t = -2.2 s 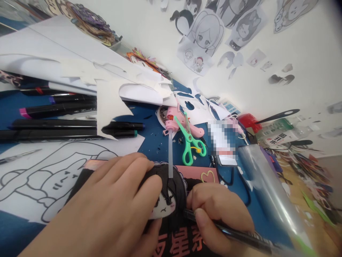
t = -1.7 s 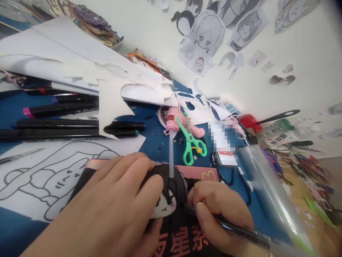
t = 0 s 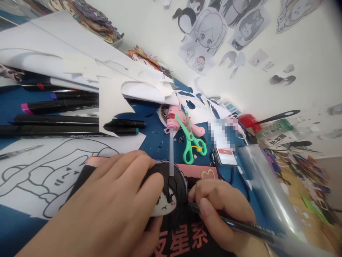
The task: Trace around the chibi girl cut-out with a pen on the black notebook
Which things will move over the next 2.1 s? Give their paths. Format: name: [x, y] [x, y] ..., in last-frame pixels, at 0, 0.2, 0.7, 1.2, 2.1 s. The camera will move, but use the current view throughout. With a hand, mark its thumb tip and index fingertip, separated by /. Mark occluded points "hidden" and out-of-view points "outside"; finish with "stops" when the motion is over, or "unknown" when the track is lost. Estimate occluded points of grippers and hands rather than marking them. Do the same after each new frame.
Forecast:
black pen with clear barrel: [243, 227] [245, 226] [254, 221] [258, 213] [258, 204]
right hand: [199, 202]/[218, 225] [198, 201]/[219, 224] [199, 192]/[218, 218] [198, 185]/[219, 210] [197, 182]/[215, 204]

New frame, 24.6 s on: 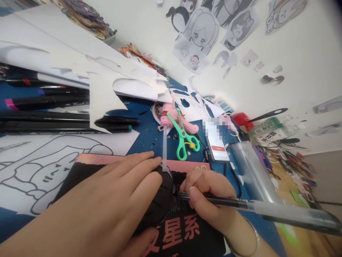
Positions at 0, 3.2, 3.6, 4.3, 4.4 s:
black pen with clear barrel: [256, 208] [252, 197] [254, 202] stops
left hand: [154, 214]/[162, 202] [149, 206]/[165, 204] [168, 218]/[174, 196] [147, 211]/[159, 214] [149, 211]/[162, 214]
right hand: [186, 186]/[208, 207] [186, 181]/[205, 198] [187, 184]/[208, 204] [188, 180]/[207, 202] [188, 178]/[205, 199]

